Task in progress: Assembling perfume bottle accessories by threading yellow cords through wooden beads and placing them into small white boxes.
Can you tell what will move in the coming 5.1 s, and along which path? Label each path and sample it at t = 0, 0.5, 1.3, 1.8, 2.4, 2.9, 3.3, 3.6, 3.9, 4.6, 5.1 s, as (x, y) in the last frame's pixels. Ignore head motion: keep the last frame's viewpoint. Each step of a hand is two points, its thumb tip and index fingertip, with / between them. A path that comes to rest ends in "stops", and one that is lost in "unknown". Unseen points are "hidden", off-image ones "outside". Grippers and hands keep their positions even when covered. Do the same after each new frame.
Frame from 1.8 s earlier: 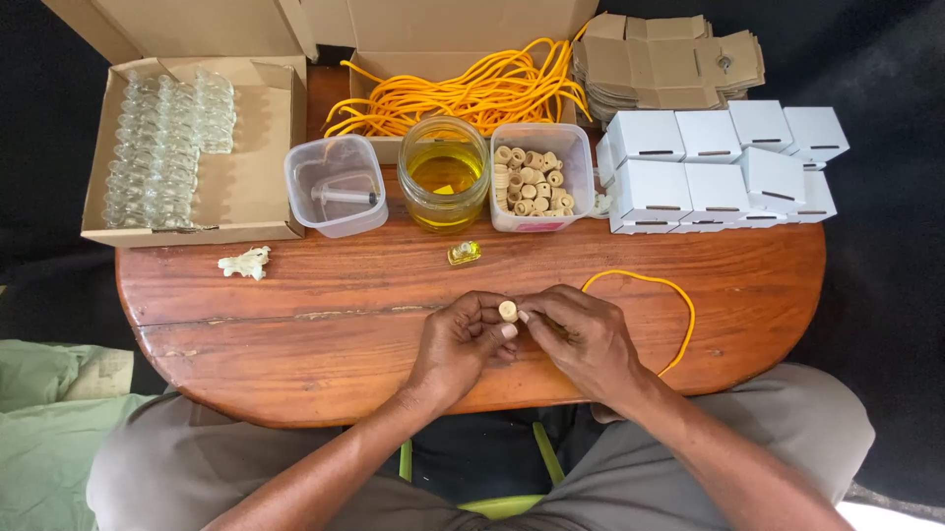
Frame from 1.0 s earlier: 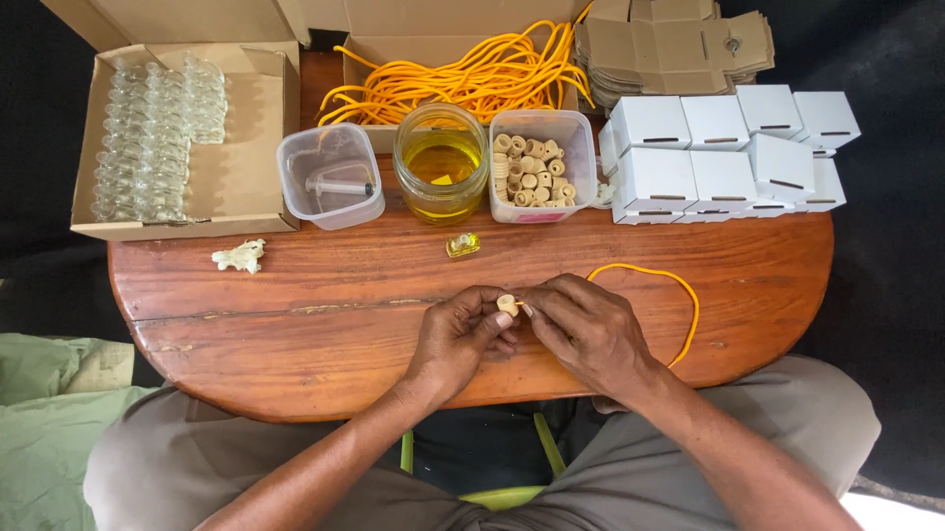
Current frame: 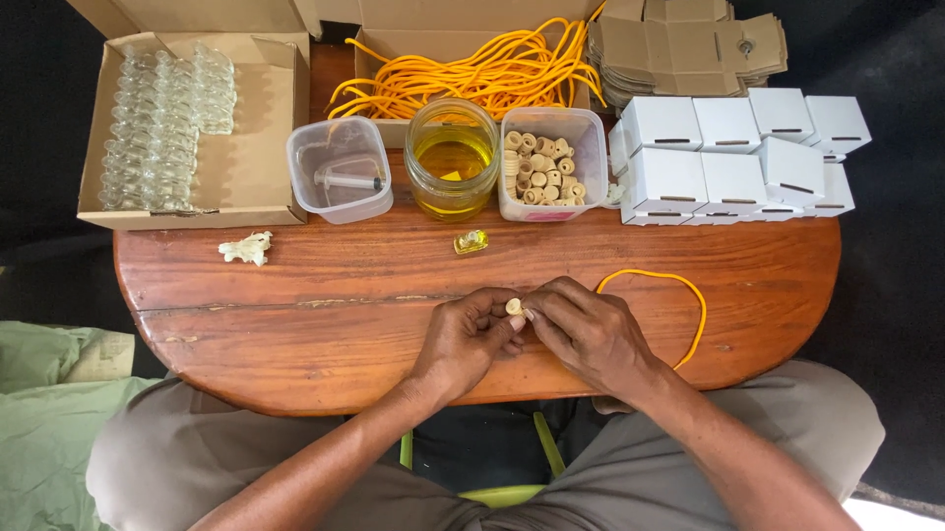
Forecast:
yellow cord: (638, 271) (642, 271) (630, 287) (624, 293) (632, 294) (628, 294) (636, 294) (635, 293) (631, 291) (613, 286) (615, 278)
right hand: (530, 307)/(524, 314) (531, 310)/(531, 316) (529, 311)/(521, 317) (524, 323)/(517, 305) (536, 318)/(520, 312) (526, 321)/(511, 297) (537, 311)/(523, 301) (539, 310)/(526, 304) (542, 309)/(530, 307) (542, 312)/(529, 306) (547, 307)/(529, 294)

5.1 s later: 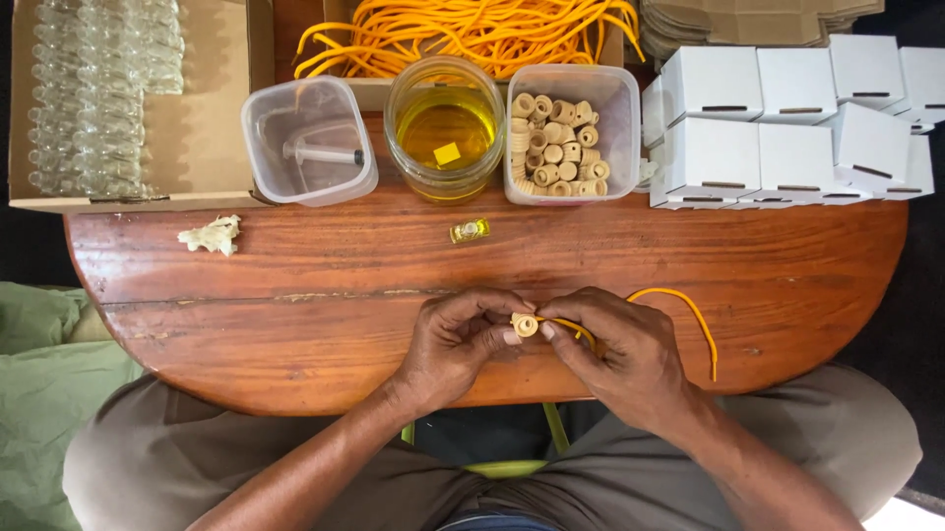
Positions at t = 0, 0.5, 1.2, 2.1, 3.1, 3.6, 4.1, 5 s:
yellow cord: (638, 294) (616, 321) (651, 283) (705, 313) (649, 363) (687, 379) (627, 384) (631, 382)
wooden bead cap: (524, 324) (508, 308) hidden hidden hidden hidden hidden hidden
wooden bead cap: hidden hidden hidden (615, 269) (589, 290) (554, 248) hidden hidden
left hand: (525, 330)/(529, 303) (504, 314)/(508, 294) (566, 181)/(582, 158) (611, 275)/(622, 252) (588, 295)/(604, 278) (547, 252)/(564, 224) (554, 111)/(571, 96) (572, 163)/(595, 154)
right hand: (554, 321)/(534, 308) (571, 303)/(566, 295) (535, 292)/(530, 281) (662, 276)/(662, 281) (612, 291)/(606, 294) (664, 286)/(649, 277) (570, 299)/(556, 299) (585, 287)/(571, 281)

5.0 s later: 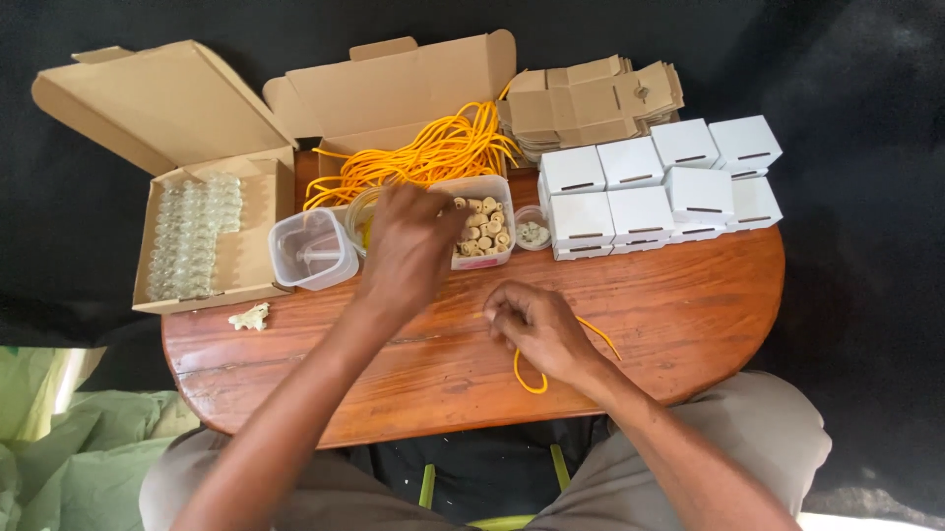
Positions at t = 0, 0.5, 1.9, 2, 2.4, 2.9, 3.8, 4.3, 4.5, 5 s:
yellow cord: (542, 388) (522, 364) (507, 307) (507, 306) (510, 304) (504, 304) stops
wooden bead cap: hidden (450, 328) (438, 335) (440, 335) (441, 335) (448, 339) (444, 334) (444, 335) (442, 337) (440, 346)
left hand: (459, 233)/(470, 225) (446, 333)/(453, 317) (443, 346)/(435, 314) (443, 346)/(438, 317) (444, 343)/(443, 314) (444, 341)/(452, 319) (443, 339)/(448, 316) (445, 341)/(447, 317) (446, 346)/(446, 322) (444, 354)/(442, 336)
right hand: (495, 318)/(486, 315) (493, 302)/(486, 300) (462, 337)/(456, 337) (460, 337)/(456, 337) (462, 333)/(457, 332) (449, 343)/(445, 340) (449, 340)/(449, 340) (447, 341)/(446, 341) (456, 339)/(455, 340) (457, 345)/(449, 345)

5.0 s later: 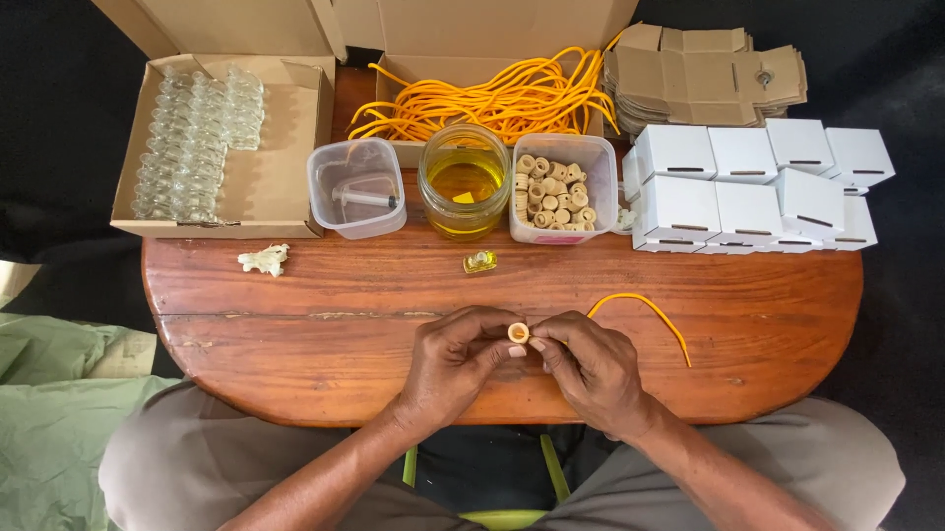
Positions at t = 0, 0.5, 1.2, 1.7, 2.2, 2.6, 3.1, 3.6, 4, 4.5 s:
wooden bead cap: (518, 333) (517, 334) (520, 340) (519, 340) (525, 334) (528, 336) (531, 344) (540, 335) (533, 350) (530, 351)
left hand: (523, 343)/(522, 321) (524, 341)/(521, 319) (521, 345)/(520, 330) (520, 346)/(518, 335) (511, 337)/(521, 327) (506, 341)/(509, 339) (507, 346)/(504, 342) (510, 351)/(514, 337) (507, 353)/(514, 346) (517, 358)/(496, 372)
right hand: (539, 334)/(531, 333) (540, 330)/(530, 320) (541, 341)/(538, 334) (535, 347)/(529, 322) (530, 345)/(528, 330) (533, 347)/(534, 333) (532, 350)/(534, 341) (547, 340)/(547, 334) (543, 356)/(536, 350) (536, 359)/(531, 341)

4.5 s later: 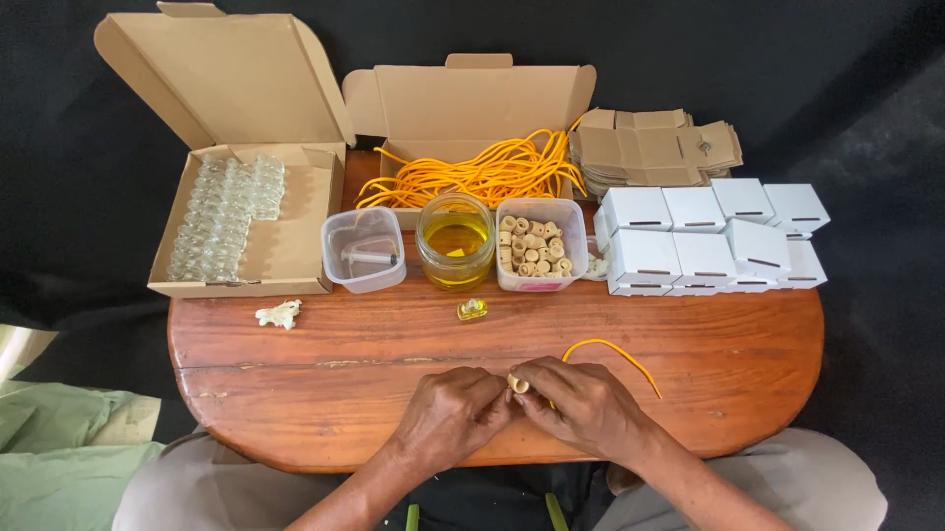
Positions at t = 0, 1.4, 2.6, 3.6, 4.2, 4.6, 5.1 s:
yellow cord: (579, 344) (584, 356) (552, 372) (497, 334) (497, 324) (478, 394) (512, 383)
wooden bead cap: (518, 383) (521, 368) hidden (436, 370) (436, 353) (428, 400) hidden
left hand: (508, 393)/(489, 408) (450, 369)/(457, 389) (503, 378)/(514, 360) (441, 347)/(445, 325) (436, 332)/(441, 318) (440, 334)/(440, 321) (503, 384)/(505, 376)
right hand: (524, 391)/(519, 375) (528, 379)/(517, 366) (508, 384)/(525, 387) (612, 318)/(605, 322) (602, 347)/(586, 339) (594, 355)/(585, 356) (521, 382)/(509, 362)

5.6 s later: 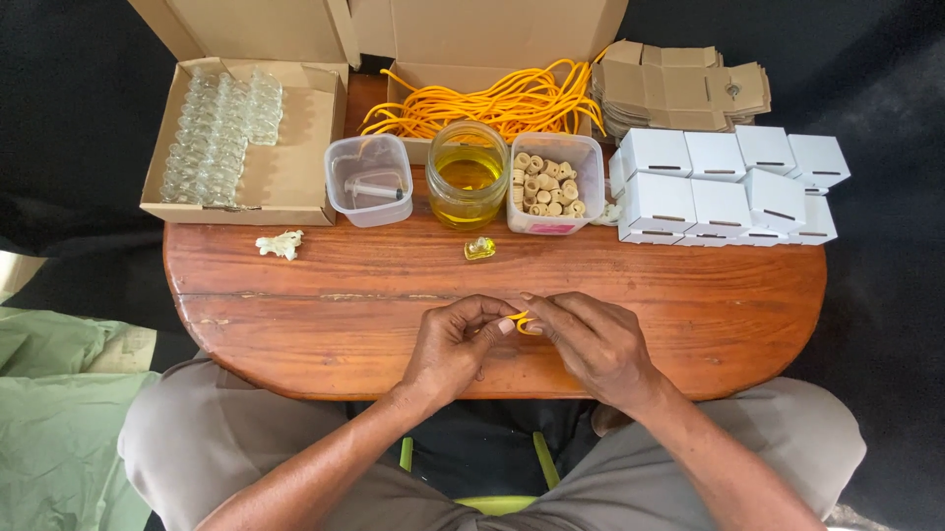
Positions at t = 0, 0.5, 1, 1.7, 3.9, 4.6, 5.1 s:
yellow cord: (521, 322) (527, 321) (537, 315) (561, 285) (431, 318) (439, 313) (445, 310)
left hand: (512, 321)/(517, 317) (514, 321)/(517, 317) (499, 316)/(506, 315) (482, 298)/(473, 322) unknown
right hand: (531, 317)/(523, 300) (537, 311)/(533, 311) (594, 285)/(591, 293) (665, 243)/(658, 264) (500, 341)/(498, 330) (511, 245)/(527, 252) (591, 173)/(549, 146)

